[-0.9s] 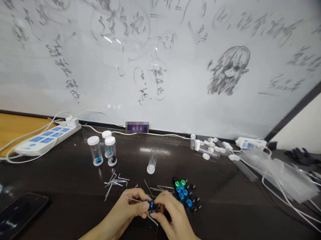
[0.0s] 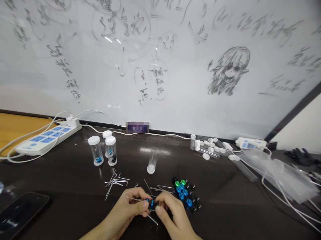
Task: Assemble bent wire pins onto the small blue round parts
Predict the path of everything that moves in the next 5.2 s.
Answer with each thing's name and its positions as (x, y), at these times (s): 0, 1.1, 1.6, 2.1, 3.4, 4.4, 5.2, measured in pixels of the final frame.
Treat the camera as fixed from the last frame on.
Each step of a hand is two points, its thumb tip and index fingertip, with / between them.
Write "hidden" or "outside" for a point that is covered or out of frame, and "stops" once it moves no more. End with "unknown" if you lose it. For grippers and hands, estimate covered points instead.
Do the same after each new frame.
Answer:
right hand: (156, 209)/(156, 210) (155, 210)/(158, 213) (157, 208)/(156, 209) (156, 210)/(157, 213) (157, 208)/(157, 214) (159, 207)/(159, 225) (162, 208)/(156, 219)

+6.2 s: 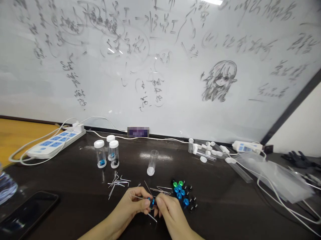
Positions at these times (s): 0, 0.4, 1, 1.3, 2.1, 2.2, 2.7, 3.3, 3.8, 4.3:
right hand: (159, 198)/(154, 209) (154, 203)/(154, 205) (155, 202)/(156, 208) (155, 202)/(155, 209) (156, 204)/(155, 205) (155, 204)/(157, 207) (155, 203)/(156, 207) (154, 204)/(155, 205) (154, 204)/(155, 206) (155, 199)/(155, 204)

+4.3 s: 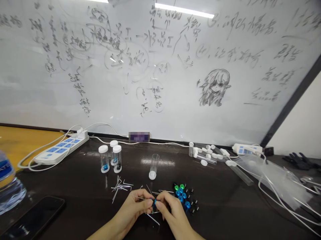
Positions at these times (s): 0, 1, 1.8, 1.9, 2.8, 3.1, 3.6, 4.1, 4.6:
right hand: (157, 202)/(158, 207) (157, 205)/(158, 206) (157, 206)/(158, 210) (157, 207)/(158, 208) (156, 204)/(159, 211) (156, 206)/(159, 212) (156, 203)/(159, 213) (156, 205)/(157, 208) (155, 206)/(158, 207)

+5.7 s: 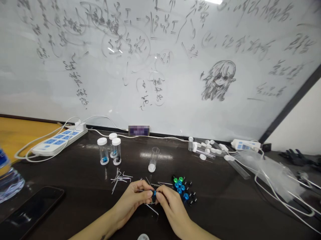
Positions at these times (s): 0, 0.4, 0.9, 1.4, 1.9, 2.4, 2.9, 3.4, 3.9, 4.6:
right hand: (157, 194)/(155, 198) (158, 194)/(156, 195) (157, 194)/(158, 202) (158, 192)/(157, 204) (158, 192)/(155, 202) (158, 193)/(155, 203) (157, 195)/(159, 203) (157, 195)/(160, 203) (156, 195)/(160, 202) (164, 188)/(158, 196)

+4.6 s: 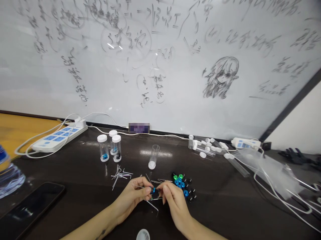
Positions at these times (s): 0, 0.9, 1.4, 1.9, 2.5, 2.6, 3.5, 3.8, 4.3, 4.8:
right hand: (164, 185)/(158, 193) (161, 187)/(159, 204) (160, 188)/(157, 198) (158, 192)/(159, 205) (157, 193)/(159, 198) (156, 197)/(159, 198) (156, 194)/(157, 203) (155, 197)/(157, 196) (157, 193)/(159, 203) (157, 192)/(159, 204)

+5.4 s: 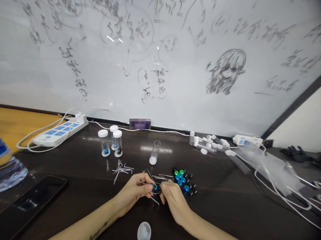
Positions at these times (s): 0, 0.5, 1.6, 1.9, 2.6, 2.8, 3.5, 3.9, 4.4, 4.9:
left hand: (154, 187)/(153, 185) (154, 187)/(153, 185) (153, 184)/(153, 184) (153, 182)/(152, 182) (153, 183)/(152, 182) (153, 182)/(153, 183) (152, 180)/(151, 181) (154, 184)/(152, 183) stops
right hand: (163, 183)/(163, 204) (160, 185)/(161, 202) (157, 188)/(160, 195) (157, 188)/(159, 189) (165, 181)/(159, 190) (165, 180)/(160, 195) (164, 181)/(160, 198) (165, 182)/(159, 183) (163, 182)/(159, 195) (161, 183)/(158, 186)

